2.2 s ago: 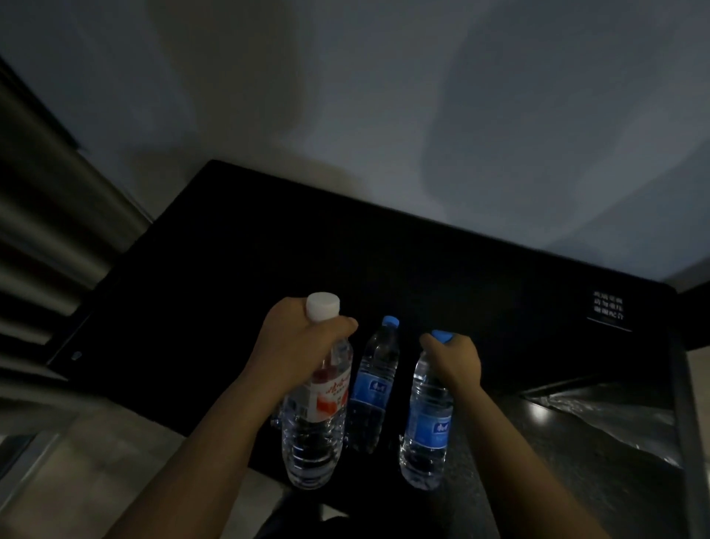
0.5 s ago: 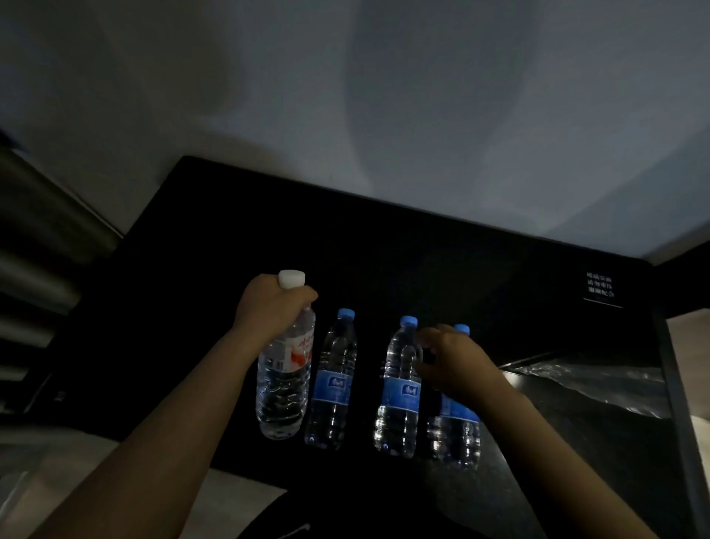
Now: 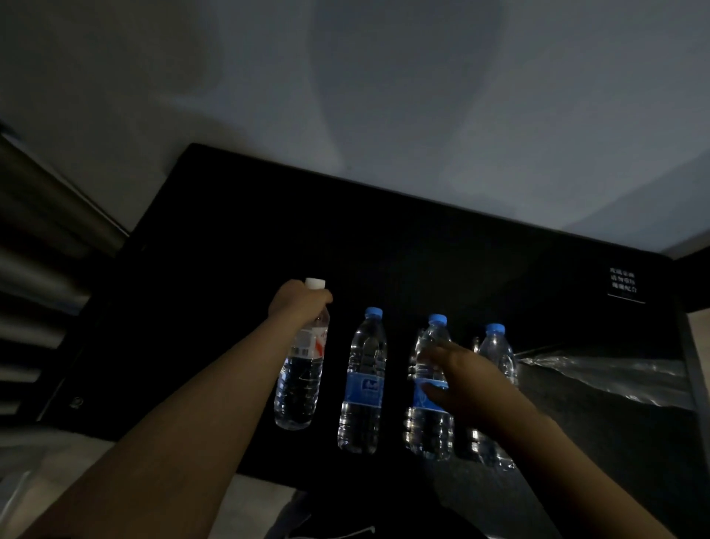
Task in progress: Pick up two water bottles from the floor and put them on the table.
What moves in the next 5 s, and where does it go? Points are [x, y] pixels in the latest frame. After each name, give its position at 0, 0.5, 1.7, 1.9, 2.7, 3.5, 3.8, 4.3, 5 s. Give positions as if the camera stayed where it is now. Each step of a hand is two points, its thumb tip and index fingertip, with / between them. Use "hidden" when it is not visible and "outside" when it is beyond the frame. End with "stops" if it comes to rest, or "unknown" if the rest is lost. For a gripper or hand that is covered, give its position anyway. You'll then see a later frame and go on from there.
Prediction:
white-capped water bottle: [303, 358] [311, 354] [327, 339] [327, 339] hidden hidden hidden hidden hidden
left hand: [334, 294]/[317, 300] [335, 295]/[313, 299] [522, 410]/[518, 382] [668, 522]/[659, 475] outside unknown
right hand: [418, 379]/[411, 349] [413, 376]/[408, 346] [586, 471]/[589, 433] outside unknown

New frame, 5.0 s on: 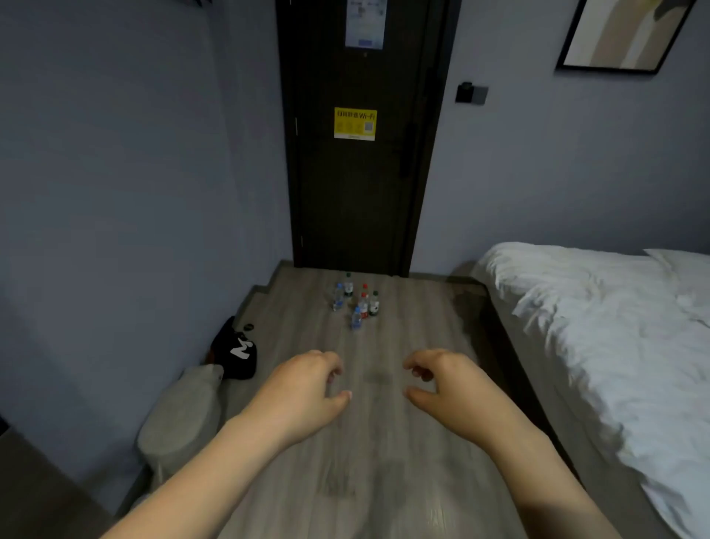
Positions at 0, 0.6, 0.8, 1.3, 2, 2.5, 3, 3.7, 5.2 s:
left hand: [354, 388]/[345, 370] [335, 257]/[332, 253] [334, 244]/[331, 241] [338, 214]/[335, 214] [338, 198]/[337, 199] [350, 206]/[346, 209] [346, 239]/[343, 238] [343, 290]/[341, 286] [346, 281]/[345, 283]
right hand: [403, 387]/[398, 360] [357, 265]/[357, 256] [353, 252]/[354, 245] [358, 222]/[359, 218] [357, 206]/[359, 204] [373, 211]/[374, 211] [373, 242]/[374, 242] [372, 290]/[375, 288] [374, 288]/[373, 288]

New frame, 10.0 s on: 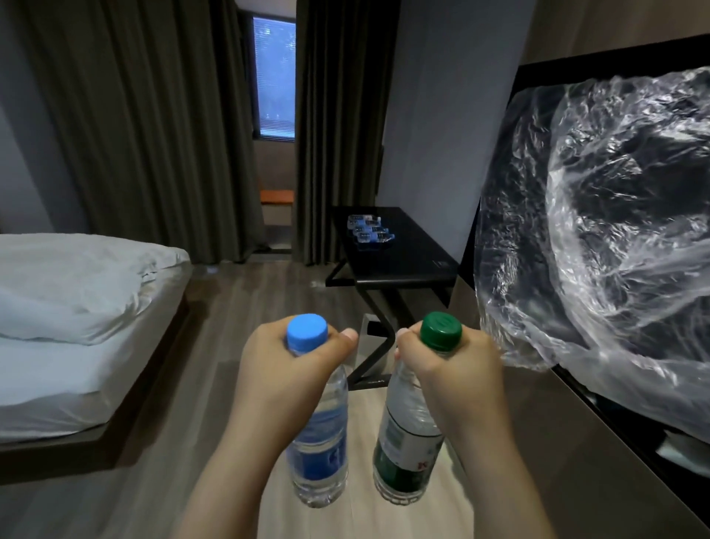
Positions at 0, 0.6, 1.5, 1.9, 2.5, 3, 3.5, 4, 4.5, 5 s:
blue-capped water bottle: [316, 415] [334, 262] [319, 204] [330, 195] [338, 187] [361, 196] [379, 212] [386, 234] [387, 245] [386, 245]
green-capped water bottle: [414, 415] [383, 258] [349, 210] [356, 203] [357, 201] [377, 208] [388, 218] [388, 229] [391, 239] [391, 248]
left hand: [351, 330]/[342, 349] [347, 222]/[343, 232] [332, 187]/[328, 193] [343, 182]/[339, 187] [353, 184]/[349, 186] [377, 195]/[374, 197] [396, 212]/[393, 215] [405, 235]/[402, 237] [406, 245]/[403, 247] [404, 244]/[403, 247]
right hand: [402, 331]/[411, 356] [381, 220]/[385, 235] [351, 188]/[355, 200] [360, 187]/[360, 193] [365, 191]/[366, 197] [387, 200]/[387, 206] [400, 217]/[397, 218] [402, 232]/[399, 230] [406, 240]/[404, 241] [403, 245]/[406, 253]

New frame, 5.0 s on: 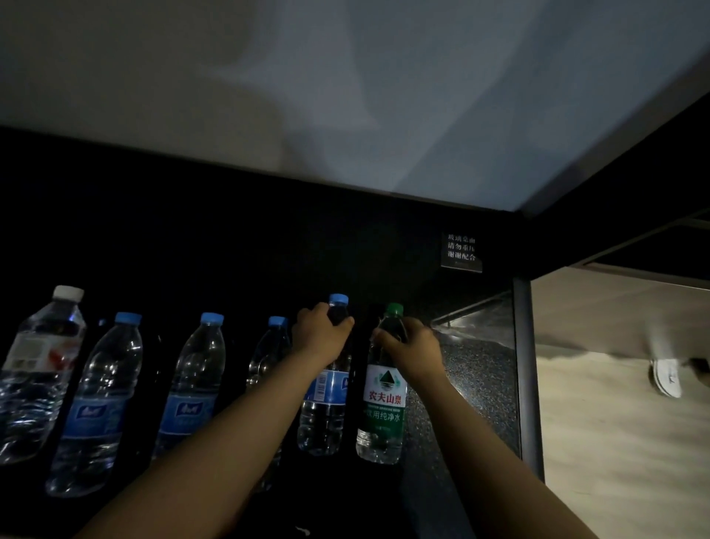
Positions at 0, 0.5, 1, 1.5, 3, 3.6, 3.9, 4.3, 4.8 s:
blue-capped water bottle: [327, 378] [327, 379] [320, 393] [320, 393] hidden hidden hidden hidden hidden
green-capped water bottle: [385, 387] [388, 389] [411, 417] [411, 417] hidden hidden hidden hidden hidden
left hand: [350, 316]/[335, 310] [347, 327]/[335, 309] [395, 366]/[374, 322] [456, 453]/[457, 409] unknown
right hand: [372, 330]/[386, 327] [390, 344]/[400, 333] [447, 409]/[443, 378] [516, 505]/[517, 461] unknown

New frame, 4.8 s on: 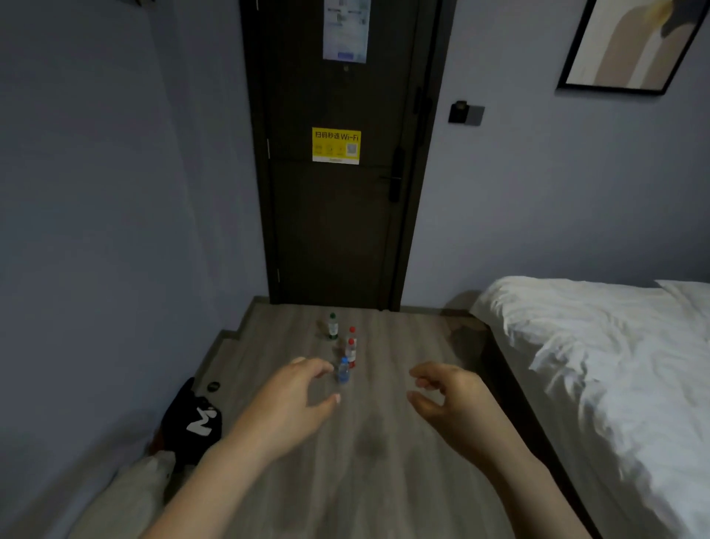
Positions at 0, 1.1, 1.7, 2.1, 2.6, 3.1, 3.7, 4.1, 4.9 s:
green-capped water bottle: [333, 327] [333, 327] [333, 327] [333, 327] [333, 327] [333, 327] [333, 327] [334, 326] [326, 308]
red-capped water bottle: [352, 338] [352, 338] [352, 338] [352, 338] [352, 338] [352, 338] [351, 340] [352, 340] [352, 308]
left hand: [343, 390]/[340, 361] [326, 239]/[327, 233] [338, 239]/[335, 238] [336, 267]/[333, 268] [332, 316]/[330, 316] [334, 328]/[334, 324] [337, 324]/[331, 321] [339, 322]/[335, 320] [331, 299]/[329, 299]
right hand: [406, 391]/[404, 367] [358, 250]/[359, 246] [366, 243]/[366, 242] [362, 270]/[363, 269] [355, 315]/[357, 313] [350, 331]/[353, 324] [347, 333]/[347, 332] [347, 332]/[348, 332] [347, 297]/[349, 300]

